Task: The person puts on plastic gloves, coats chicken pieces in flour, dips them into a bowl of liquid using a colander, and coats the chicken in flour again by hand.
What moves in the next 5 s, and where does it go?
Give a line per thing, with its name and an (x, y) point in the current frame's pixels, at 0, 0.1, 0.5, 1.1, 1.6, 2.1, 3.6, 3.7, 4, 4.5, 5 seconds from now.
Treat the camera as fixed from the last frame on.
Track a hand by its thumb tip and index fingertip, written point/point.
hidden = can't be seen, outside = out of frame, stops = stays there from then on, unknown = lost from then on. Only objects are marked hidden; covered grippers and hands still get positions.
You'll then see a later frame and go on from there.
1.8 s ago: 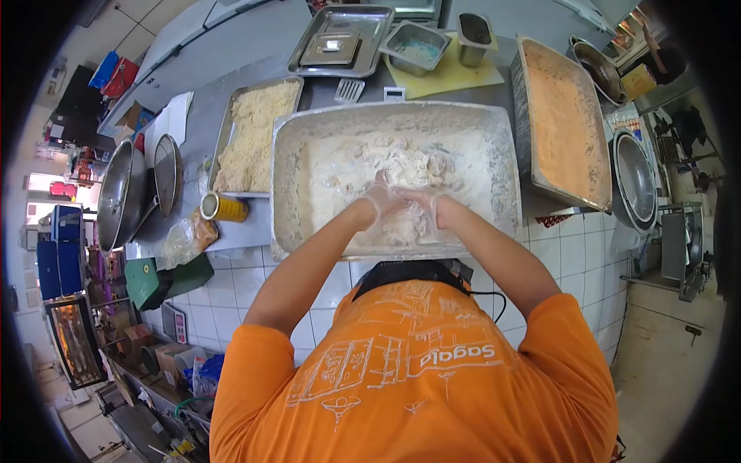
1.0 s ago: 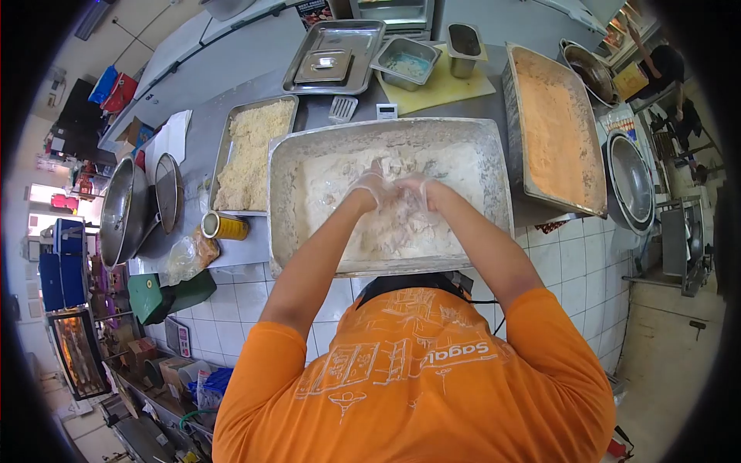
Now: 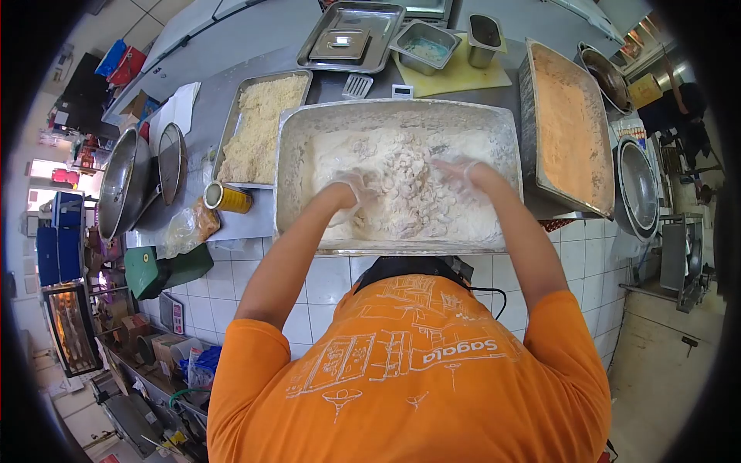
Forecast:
flour-coated chicken pieces: (408, 188) (406, 191) (398, 179) (404, 176) (407, 190) (411, 187) (398, 177) (403, 179) (401, 194) (401, 171) (402, 179)
left hand: (378, 191)/(367, 164) (389, 189)/(373, 169) (376, 174)/(360, 155) (390, 172)/(373, 142) (401, 189)/(401, 165) (393, 186)/(382, 158) (377, 172)/(360, 157) (381, 174)/(366, 166) (381, 194)/(361, 183) (389, 175)/(377, 165) (370, 173)/(367, 161)
right hand: (427, 170)/(433, 171) (404, 178)/(410, 182) (408, 178)/(416, 180) (410, 150)/(405, 138) (414, 177)/(417, 171) (437, 192)/(440, 177) (412, 161)/(415, 151) (420, 166)/(422, 149) (437, 184)/(448, 177) (403, 171)/(402, 168) (418, 172)/(434, 152)

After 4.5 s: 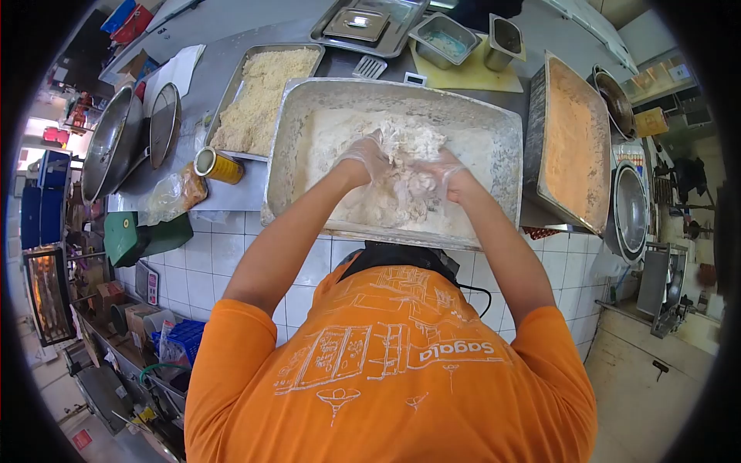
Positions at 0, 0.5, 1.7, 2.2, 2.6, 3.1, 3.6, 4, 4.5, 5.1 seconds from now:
flour-coated chicken pieces: (408, 160) (408, 168) (406, 170) (411, 163) (403, 157) (406, 166) (426, 154) (431, 157) (405, 176) (424, 170)
left hand: (395, 162)/(383, 150) (376, 157)/(373, 144) (403, 186)/(395, 191) (385, 140)/(375, 133) (409, 126)/(397, 117) (381, 174)/(374, 162) (400, 136)/(387, 127) (412, 157)/(402, 135) (407, 155)/(408, 157) (393, 165)/(395, 144)
right hand: (411, 159)/(409, 156) (427, 163)/(444, 146) (404, 173)/(397, 176) (434, 139)/(447, 128) (397, 110)/(404, 118) (425, 156)/(442, 141) (445, 140)/(448, 127) (457, 150)/(455, 129) (404, 146)/(407, 148) (450, 159)/(447, 139)

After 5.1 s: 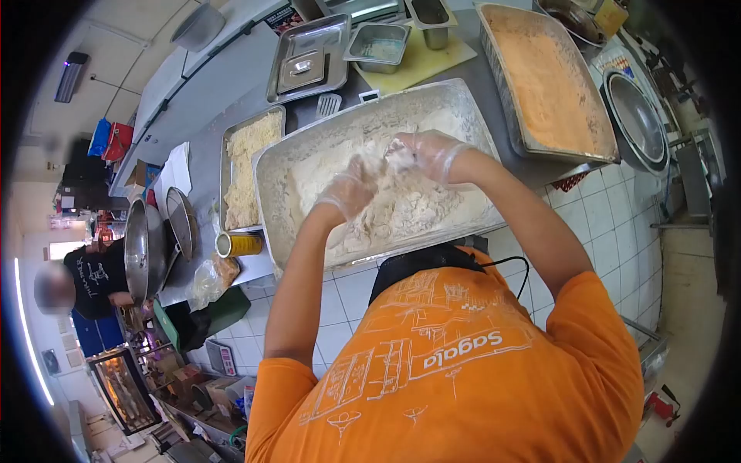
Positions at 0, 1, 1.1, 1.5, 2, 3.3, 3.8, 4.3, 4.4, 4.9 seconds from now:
flour-coated chicken pieces: (396, 183) (395, 169) (393, 168) (406, 184) (394, 179) (395, 189) (418, 182) (412, 191) (422, 185) (415, 188)
left hand: (370, 190)/(366, 170) (380, 174)/(367, 154) (383, 170)/(370, 151) (359, 199)/(357, 183) (389, 188)/(387, 195) (336, 216)/(323, 192) (402, 218)/(398, 167) (388, 183)/(382, 168) (397, 206)/(396, 174) (392, 190)/(386, 168)
right hand: (407, 165)/(400, 146) (407, 166)/(413, 145) (408, 162)/(412, 139) (407, 142)/(412, 122) (386, 173)/(393, 150) (431, 199)/(396, 148) (426, 163)/(408, 133) (436, 181)/(420, 155) (431, 166)/(419, 141) (447, 201)/(414, 164)

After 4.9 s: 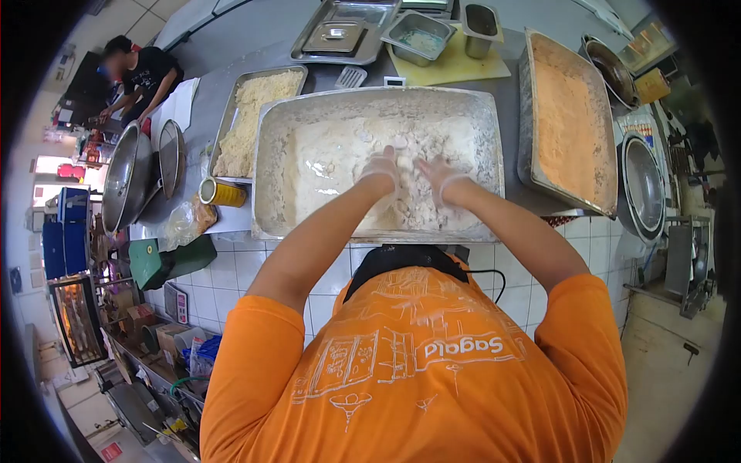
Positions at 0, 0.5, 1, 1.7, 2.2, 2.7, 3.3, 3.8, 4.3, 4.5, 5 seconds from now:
flour-coated chicken pieces: (415, 183) (411, 175) (410, 173) (418, 166) (425, 170) (407, 165) (419, 166) (411, 162) (411, 169) (410, 168) (403, 167)
left hand: (391, 179)/(392, 156) (361, 173)/(359, 141) (379, 143)/(374, 131) (382, 182)/(377, 155) (421, 201)/(422, 160) (386, 150)/(378, 135) (404, 166)/(396, 153) (401, 153)/(401, 144) (402, 164)/(400, 157) (399, 162)/(399, 153) (387, 153)/(385, 146)
right hand: (442, 204)/(420, 160) (433, 164)/(452, 128) (407, 153)/(429, 118) (423, 158)/(412, 127) (450, 196)/(421, 145) (428, 156)/(425, 118) (424, 172)/(429, 127) (423, 161)/(423, 132) (413, 152)/(415, 150) (410, 152)/(412, 152) (406, 146)/(410, 147)

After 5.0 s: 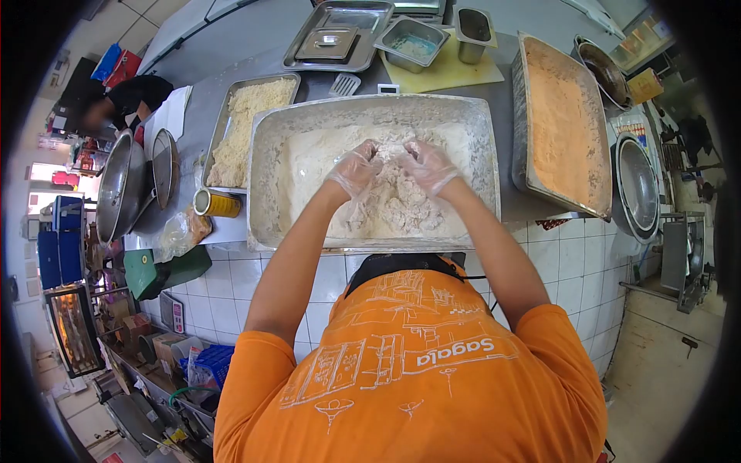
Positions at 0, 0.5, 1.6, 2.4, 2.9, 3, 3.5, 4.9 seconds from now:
flour-coated chicken pieces: (398, 176) (399, 178) (386, 181) (374, 181) (366, 186) (360, 187) (356, 183) (347, 179)
left hand: (382, 162)/(380, 155) (391, 166)/(388, 158) (374, 161)/(366, 154) (377, 192)/(371, 174) (357, 186)/(345, 174) (352, 182)/(340, 173) (339, 184)/(346, 179) (340, 178)/(336, 167)
right hand: (401, 155)/(405, 156) (402, 169)/(402, 160) (389, 174)/(391, 164) (370, 182)/(371, 179) (354, 165)/(353, 161) (351, 162)/(350, 160) (354, 176)/(359, 166) (346, 170)/(348, 173)

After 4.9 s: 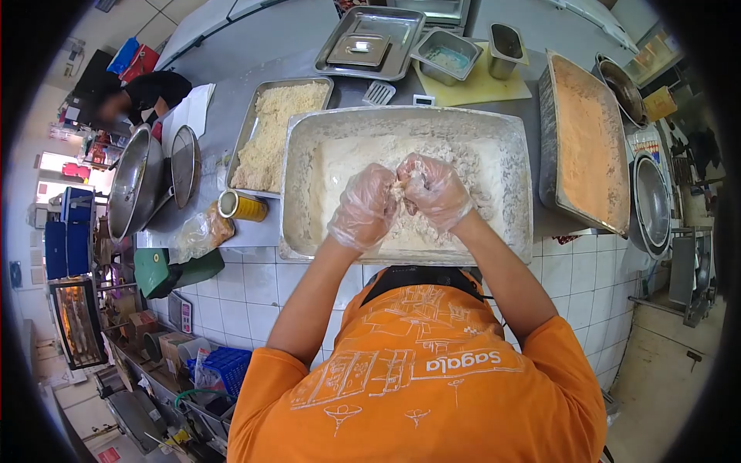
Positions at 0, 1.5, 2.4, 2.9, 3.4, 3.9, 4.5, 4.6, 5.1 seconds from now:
flour-coated chicken pieces: (402, 192) (435, 182) (443, 182) (446, 174) (446, 181) (434, 179) (447, 187) (439, 188) (440, 186)
left hand: (394, 190)/(393, 179) (416, 174)/(418, 166) (419, 174)/(414, 140) (440, 176)/(427, 134) (419, 193)/(415, 151) (423, 213)/(424, 163) (420, 219)/(413, 192) (418, 234)/(418, 197) (432, 219)/(415, 184)
right hand: (401, 182)/(404, 186) (448, 161)/(459, 145) (462, 166)/(479, 129) (440, 145)/(455, 139) (460, 166)/(469, 134) (443, 206)/(431, 168) (457, 177)/(467, 138) (463, 210)/(464, 161) (463, 210)/(457, 175)

